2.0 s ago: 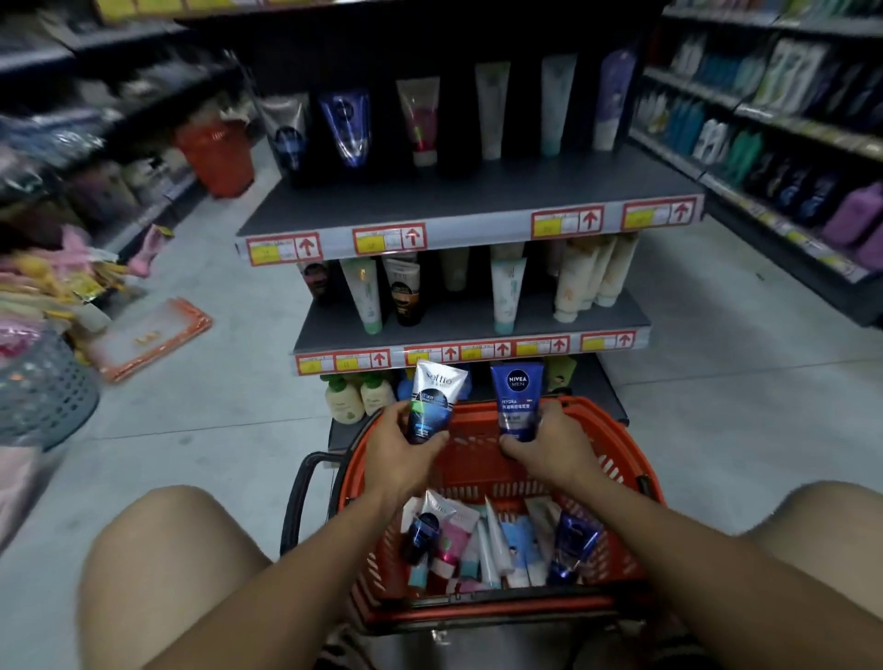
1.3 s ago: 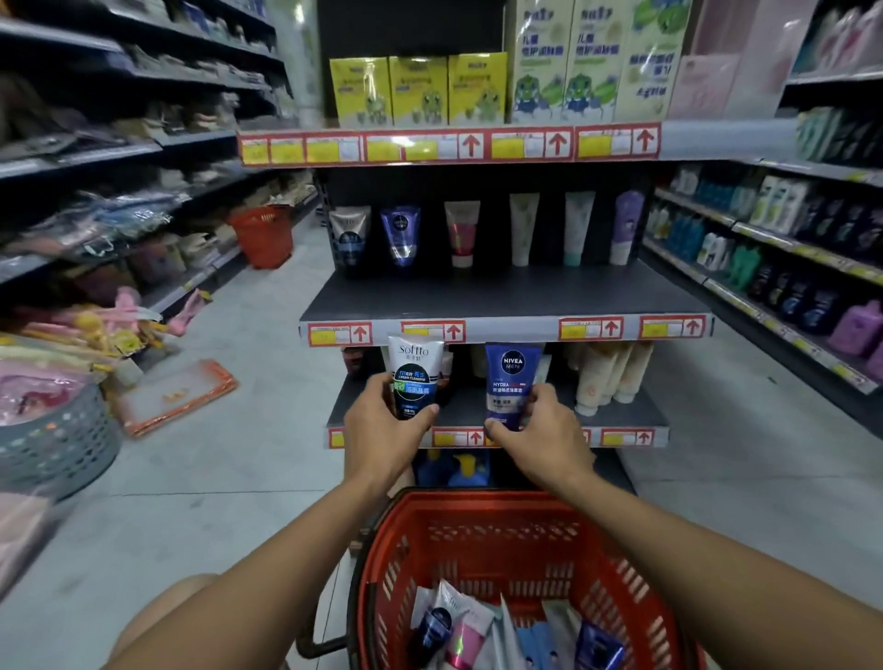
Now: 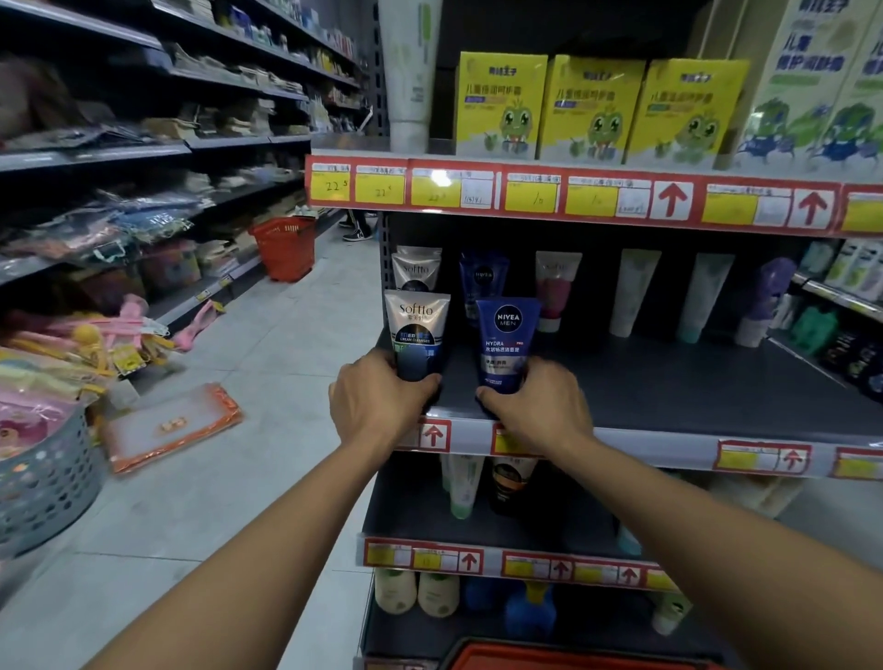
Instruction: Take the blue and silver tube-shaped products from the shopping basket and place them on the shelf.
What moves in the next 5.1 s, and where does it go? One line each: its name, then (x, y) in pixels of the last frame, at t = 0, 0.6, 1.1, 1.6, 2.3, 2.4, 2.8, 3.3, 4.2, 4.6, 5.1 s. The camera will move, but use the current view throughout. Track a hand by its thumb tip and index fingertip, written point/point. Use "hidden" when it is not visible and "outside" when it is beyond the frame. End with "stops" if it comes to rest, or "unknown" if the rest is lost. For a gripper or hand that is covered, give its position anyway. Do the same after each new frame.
silver Softto tube: (415, 333) (414, 300) stops
blue Nivea tube: (506, 341) (487, 307) stops
left hand: (441, 370)/(399, 369) (437, 338)/(395, 338) (432, 335)/(400, 338) (433, 336)/(400, 341) (424, 347)/(374, 331) (420, 352)/(383, 337) (438, 380)/(437, 369) (536, 451)/(527, 424) outside outside outside
right hand: (477, 389)/(508, 378) (461, 353)/(493, 339) (464, 348)/(493, 347) (464, 348)/(494, 351) (484, 327)/(499, 349) (490, 331)/(501, 359) (508, 373)/(518, 384) (613, 438)/(618, 443) outside outside outside

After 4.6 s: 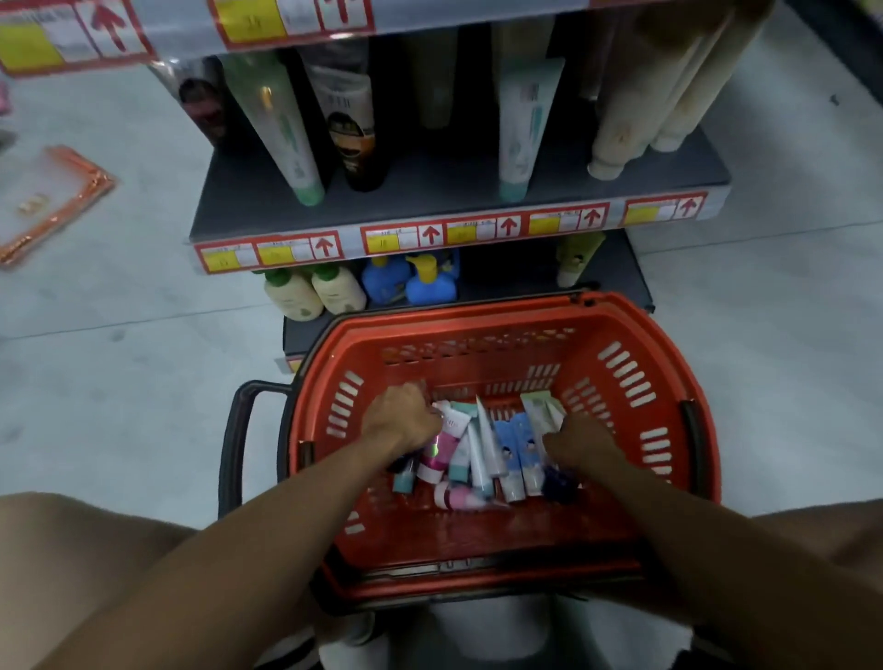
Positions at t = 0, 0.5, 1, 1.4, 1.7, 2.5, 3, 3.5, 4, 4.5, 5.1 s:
silver Softto tube: (414, 438) (421, 421) (429, 418) (426, 407) (423, 395) (413, 378) (252, 250) outside outside outside outside
blue Nivea tube: (560, 483) (563, 440) (546, 434) (527, 425) (529, 412) (599, 401) (481, 228) outside outside outside outside
left hand: (437, 415)/(427, 415) (423, 457)/(398, 422) (438, 450)/(406, 418) (438, 436)/(402, 410) (441, 420)/(396, 401) (450, 403)/(383, 373) (354, 295)/(250, 258) outside outside outside outside
right hand: (547, 436)/(562, 444) (534, 486)/(560, 486) (535, 480)/(558, 474) (531, 476)/(546, 468) (529, 458)/(558, 449) (542, 408)/(590, 397) (446, 291)/(516, 268) (201, 13)/outside outside outside outside

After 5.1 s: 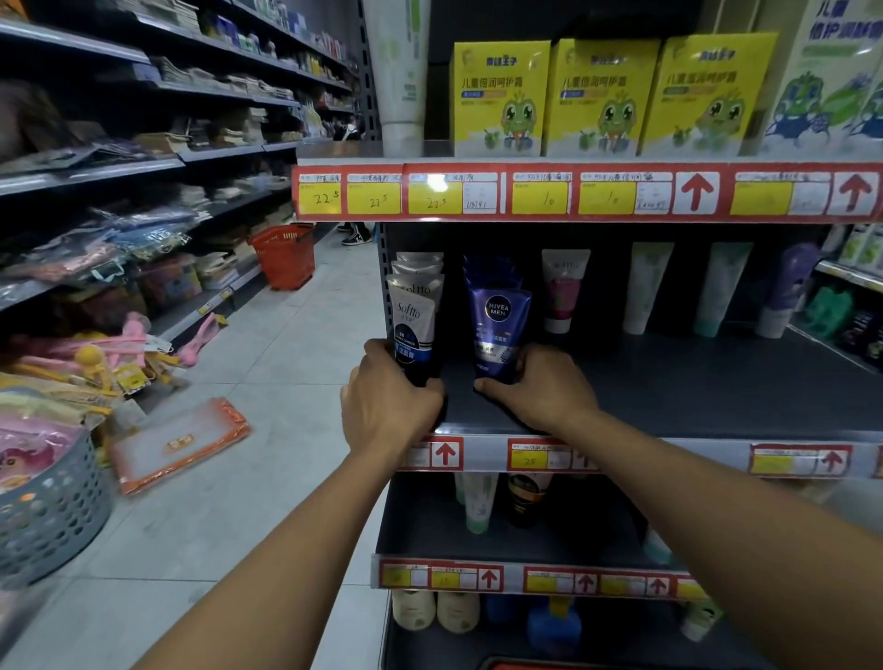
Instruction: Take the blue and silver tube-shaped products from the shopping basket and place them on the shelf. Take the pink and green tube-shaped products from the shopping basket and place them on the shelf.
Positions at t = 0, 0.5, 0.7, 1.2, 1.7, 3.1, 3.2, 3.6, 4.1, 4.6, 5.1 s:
left hand: (438, 377)/(393, 350) (432, 373)/(389, 351) (430, 370)/(389, 354) (428, 368)/(388, 352) (427, 367)/(386, 351) (414, 399)/(397, 379) (423, 411)/(410, 385) (506, 477)/(497, 438) (635, 568)/(626, 532) (644, 661)/(626, 626) outside
right hand: (472, 383)/(503, 365) (477, 382)/(506, 366) (473, 381)/(503, 362) (479, 381)/(503, 368) (476, 381)/(502, 365) (542, 402)/(552, 412) (559, 419)/(565, 414) (651, 504)/(652, 472) (780, 609)/(775, 576) outside/(755, 649) outside

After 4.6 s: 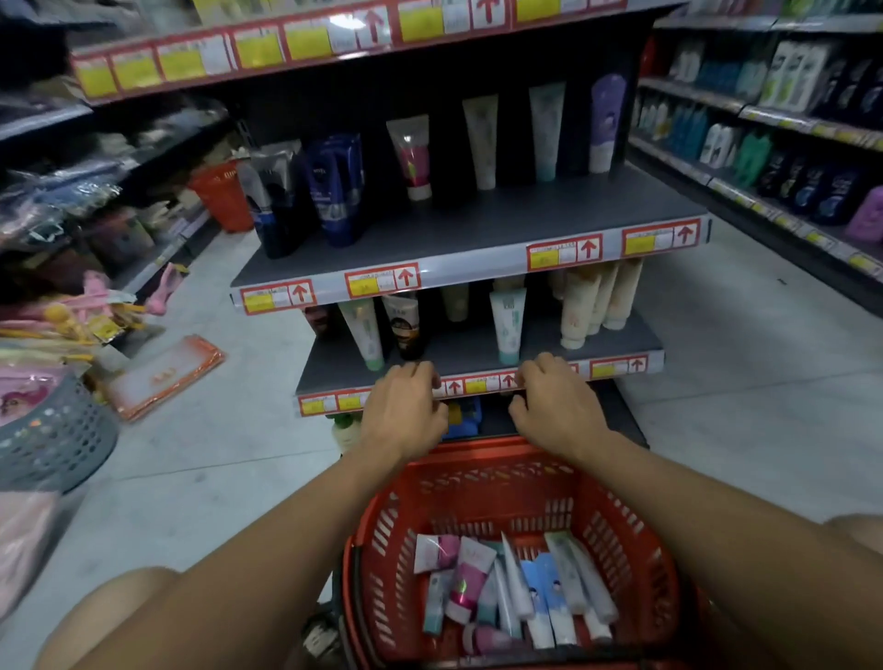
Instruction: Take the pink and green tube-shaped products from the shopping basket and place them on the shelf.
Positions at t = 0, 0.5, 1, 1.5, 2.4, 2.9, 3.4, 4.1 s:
pink and white Softto tube: (469, 579) (469, 579) (469, 579) (476, 579) (478, 536) (467, 474) (456, 400) (437, 280)
green and white tube: (516, 576) (516, 576) (516, 576) (516, 576) (524, 539) (524, 482) (537, 404) (526, 274)
left hand: (440, 398)/(433, 383) (453, 480)/(446, 464) (471, 552)/(455, 534) (476, 598)/(450, 560) (488, 553)/(453, 526) (480, 511)/(451, 482) (478, 442)/(440, 415) (463, 317)/(419, 288)
right hand: (519, 396)/(527, 385) (534, 482)/(541, 467) (532, 567)/(536, 564) (502, 600)/(530, 564) (531, 586)/(541, 551) (530, 529)/(544, 500) (529, 455)/(553, 424) (500, 326)/(534, 296)

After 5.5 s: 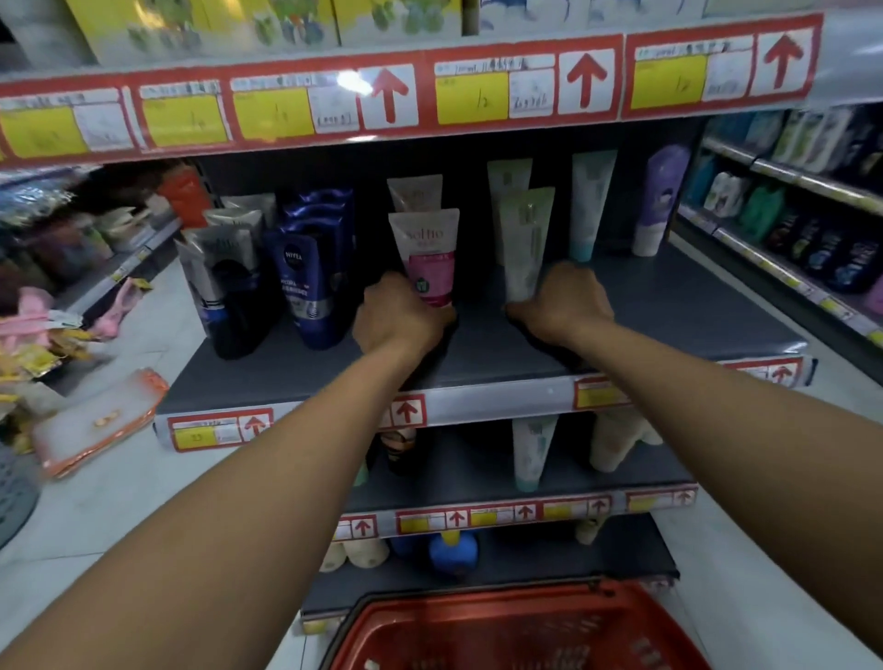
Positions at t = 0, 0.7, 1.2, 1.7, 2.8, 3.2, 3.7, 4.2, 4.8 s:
pink and white Softto tube: (428, 256) (427, 233) stops
green and white tube: (524, 244) (512, 220) (514, 216) (514, 216) (505, 223) stops
left hand: (459, 308)/(411, 293) (454, 275)/(420, 274) (447, 272)/(414, 273) (444, 270)/(417, 275) (453, 340)/(434, 325) (444, 400)/(435, 380) (458, 553)/(450, 532) outside/(466, 664) outside
right hand: (504, 307)/(535, 294) (490, 278)/(521, 271) (497, 273)/(525, 267) (493, 271)/(522, 268) (529, 319)/(553, 328) (566, 379)/(579, 372) (558, 526)/(574, 516) (562, 659)/outside outside

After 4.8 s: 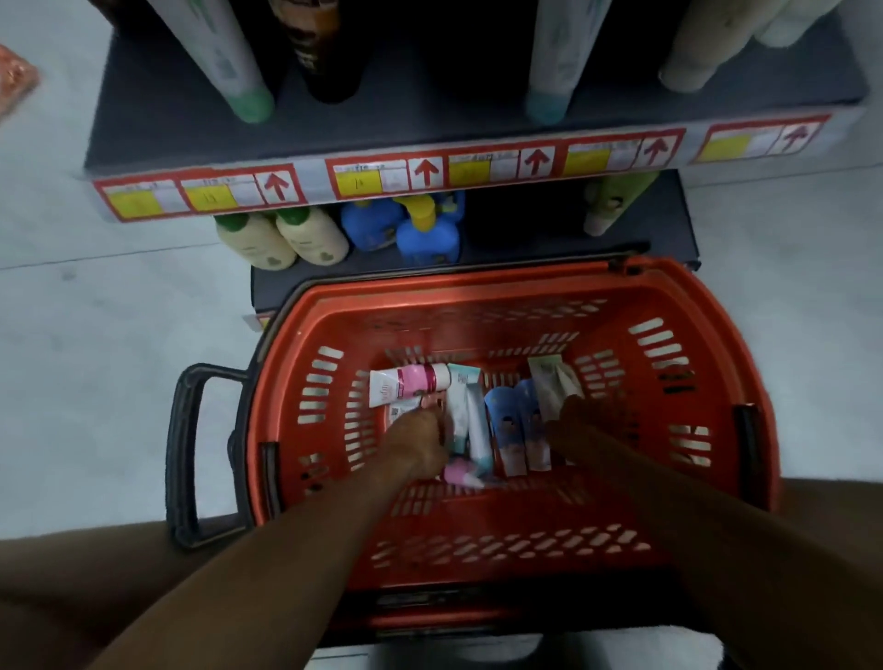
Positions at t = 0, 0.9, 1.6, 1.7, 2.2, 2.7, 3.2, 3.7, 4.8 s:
pink and white Softto tube: (464, 474) (468, 448) (436, 415) (435, 411) (443, 394) (389, 336) hidden hidden hidden
green and white tube: (548, 385) (537, 388) (532, 389) (535, 380) (561, 348) (670, 213) outside outside outside
left hand: (458, 452)/(450, 440) (448, 468)/(457, 445) (434, 438)/(450, 426) (430, 434)/(448, 418) (476, 446)/(479, 412) (464, 417)/(405, 349) (495, 130)/(358, 0) unknown
right hand: (548, 421)/(566, 419) (529, 413)/(552, 404) (511, 441)/(544, 418) (515, 442)/(547, 412) (524, 436)/(555, 409) (614, 379)/(693, 326) (752, 159)/outside unknown

